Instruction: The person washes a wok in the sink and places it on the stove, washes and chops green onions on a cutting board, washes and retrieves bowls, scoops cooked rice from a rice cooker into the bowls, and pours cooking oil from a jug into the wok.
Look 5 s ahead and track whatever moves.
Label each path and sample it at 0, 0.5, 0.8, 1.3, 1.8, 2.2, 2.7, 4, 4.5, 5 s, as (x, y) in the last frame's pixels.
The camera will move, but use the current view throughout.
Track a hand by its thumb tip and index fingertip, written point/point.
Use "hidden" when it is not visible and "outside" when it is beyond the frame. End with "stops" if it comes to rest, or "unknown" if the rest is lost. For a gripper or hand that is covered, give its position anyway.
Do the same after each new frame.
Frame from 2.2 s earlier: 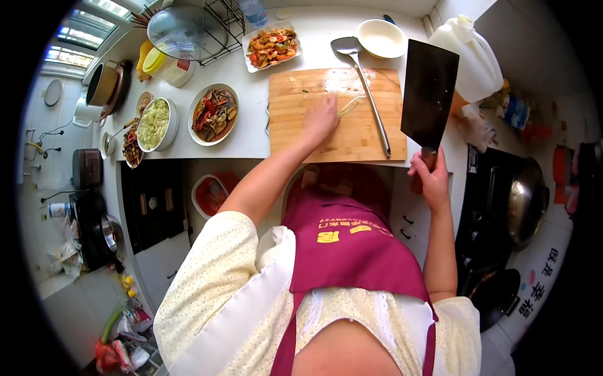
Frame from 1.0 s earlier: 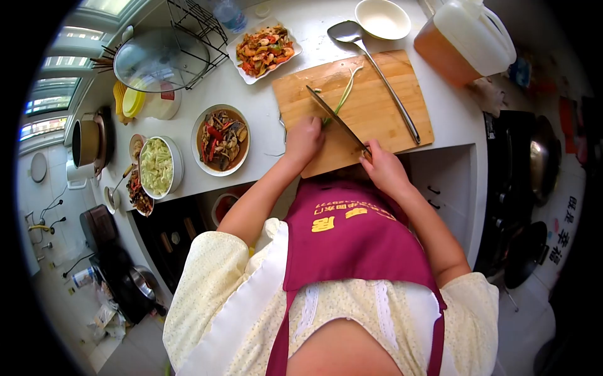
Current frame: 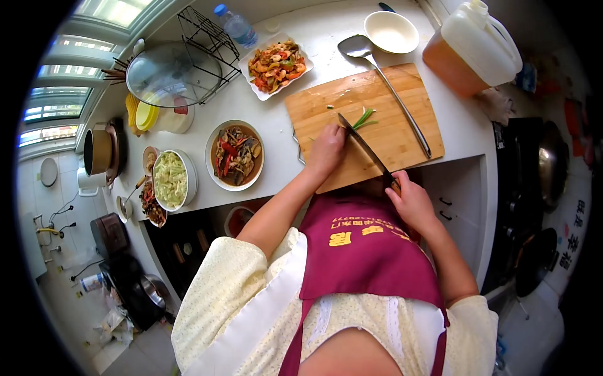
cleaver with wooden handle: (366, 148) (384, 131) (409, 135) (407, 135) (397, 137) (377, 127) (372, 121) (364, 130) (362, 122) (361, 120)
green onions: (362, 120) (358, 123) (363, 119) (369, 122) (375, 117) (372, 118) (375, 117) (380, 115) stops
white bowl of cauliflower: (172, 180) (172, 180) (172, 180) (172, 180) (172, 180) (172, 180) (172, 180) (172, 180) (172, 180) (188, 205)
left hand: (344, 140)/(342, 133) (344, 111)/(339, 109) (365, 127)/(356, 108) (351, 123)/(353, 105) (372, 129)/(367, 117) (363, 133)/(361, 128) (364, 136)/(363, 130) (178, 203)/(183, 205) (182, 198)/(183, 193) (200, 227)/(198, 215)
right hand: (389, 189)/(397, 177) (402, 181)/(412, 170) (421, 181)/(430, 173) (419, 180)/(427, 172) (414, 179)/(424, 169) (397, 163)/(406, 157) (390, 161)/(400, 153) (373, 171)/(382, 167) (368, 152)/(379, 157) (365, 147)/(372, 130)

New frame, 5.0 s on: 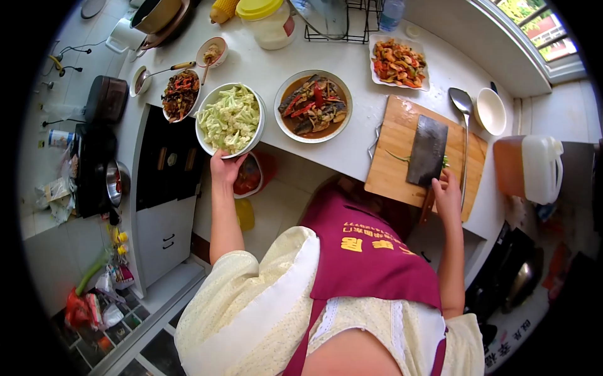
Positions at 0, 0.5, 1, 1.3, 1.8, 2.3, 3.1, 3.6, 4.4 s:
white bowl of cauliflower: (230, 119) (242, 139) (419, 329) (419, 348) (414, 355) (408, 341) (398, 366) stops
left hand: (226, 149)/(230, 135) (228, 179)/(229, 150) (392, 316)/(410, 304) (416, 335)/(417, 330) (416, 349)/(417, 347) (408, 338)/(415, 332) (403, 355)/(407, 349) (297, 325)/(299, 318) (232, 290)/(235, 287)
right hand: (434, 181)/(444, 171) (424, 200)/(433, 185) (391, 349)/(399, 346) (373, 357)/(375, 354) outside/(394, 374) (416, 370)/(416, 372) (383, 362)/(385, 359) (345, 344)/(346, 336) (311, 224)/(315, 216)

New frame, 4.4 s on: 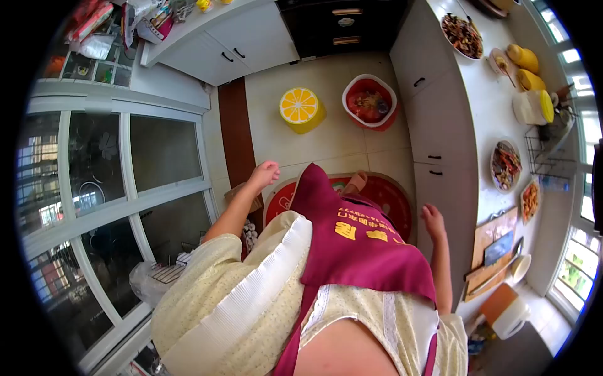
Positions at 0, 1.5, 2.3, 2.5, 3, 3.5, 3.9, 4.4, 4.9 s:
black dish drawer: (347, 12) (347, 12) (347, 12) (347, 12) (347, 12) (347, 12) (348, 15) (345, 22) (355, 32)
left hand: (276, 166)/(278, 167) (294, 98)/(290, 99) (303, 181)/(303, 178) (308, 222)/(309, 220) (320, 238)/(322, 235) (280, 205)/(281, 204) outside outside outside/(301, 3)
right hand: (424, 207)/(425, 204) (401, 48)/(403, 51) (369, 61)/(369, 62) (342, 73)/(341, 74) (338, 80)/(338, 82) (357, 37)/(357, 43) (361, 4)/(358, 6) (353, 15)/(353, 15) (361, 31)/(362, 32)

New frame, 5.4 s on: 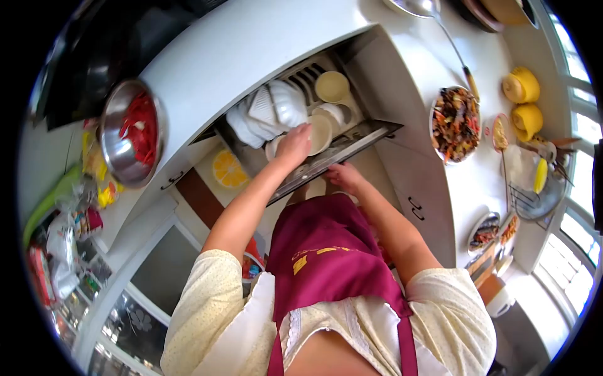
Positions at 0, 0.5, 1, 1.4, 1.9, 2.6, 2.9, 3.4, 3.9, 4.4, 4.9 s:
black dish drawer: (332, 160) (381, 161) stops
corn cob: (499, 133) (499, 133) (500, 134) (512, 136) (526, 8) hidden hidden hidden hidden hidden hidden
wooden chopstick: (504, 174) (504, 174) (507, 165) (513, 195) (518, 179) (504, 147) (502, 149) (499, 181) (508, 186) (385, 111) (490, 172)
red-rimmed white bowl: (498, 133) (498, 133) (498, 133) (498, 133) (498, 133) (498, 131) (497, 134) (496, 163) (496, 167) (347, 127) (350, 157)
small white bowl: (330, 116) (330, 116) (330, 116) (330, 116) (330, 116) (330, 116) (337, 119) (325, 92) (318, 91) hidden hidden
left hand: (298, 138)/(302, 124) (335, 109)/(340, 105) (357, 107)/(356, 94) (503, 130)/(489, 106) unknown
right hand: (328, 165)/(328, 166) (417, 190)/(405, 186) (512, 176)/(504, 167) (512, 205)/(514, 202) (506, 217)/(497, 232) (501, 146)/(494, 145) (494, 147)/(492, 147) (491, 177)/(489, 176) (492, 183)/(490, 182) (382, 143)/(382, 123) (472, 178)/(472, 178)

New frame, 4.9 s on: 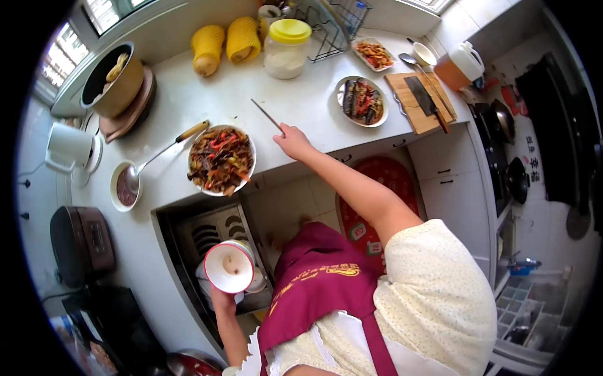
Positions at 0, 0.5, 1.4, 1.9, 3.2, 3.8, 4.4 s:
wooden chopstick: (269, 117) (345, 121) hidden hidden hidden hidden hidden
red-rimmed white bowl: (229, 267) (392, 218) (507, 233) (515, 253) (492, 260) (510, 258) (506, 262)
left hand: (217, 271)/(221, 262) (375, 215)/(372, 206) (497, 225)/(501, 223) (511, 250)/(510, 248) (489, 255)/(488, 253) (509, 259)/(507, 256) (505, 256)/(503, 254)
right hand: (274, 138)/(281, 130) (415, 221)/(402, 203) (506, 239)/(506, 235) (515, 267)/(508, 265) (503, 265)/(499, 265) (504, 260)/(505, 259) (517, 266)/(515, 264)

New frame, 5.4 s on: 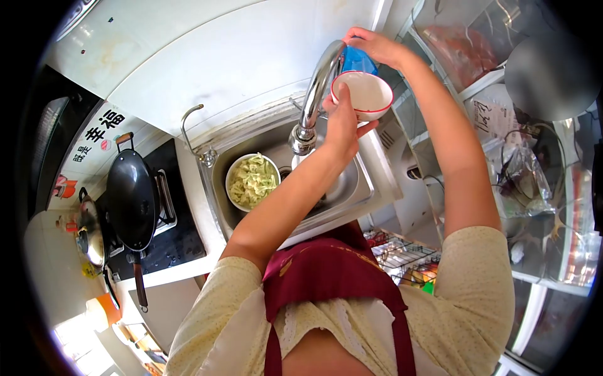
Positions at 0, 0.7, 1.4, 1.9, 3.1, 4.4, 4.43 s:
red-rimmed white bowl: (362, 95) (344, 138) (289, 167) (293, 167) (297, 178) (314, 165) (314, 164)
steel wool scrubber: (310, 201) (310, 201) (295, 210) (304, 171) (304, 173) (286, 205) (286, 205)
left hand: (343, 83)/(343, 91) (328, 134)/(336, 135) (276, 164)/(274, 159) (284, 162)/(283, 157) (291, 166)/(298, 160) (316, 151)/(319, 146) (314, 151)/(316, 146)
right hand: (346, 41)/(344, 45) (394, 46)/(392, 44) (296, 214)/(293, 207) (292, 194)/(285, 177) (311, 181)/(301, 177) (321, 163)/(320, 149) (322, 163)/(320, 149)

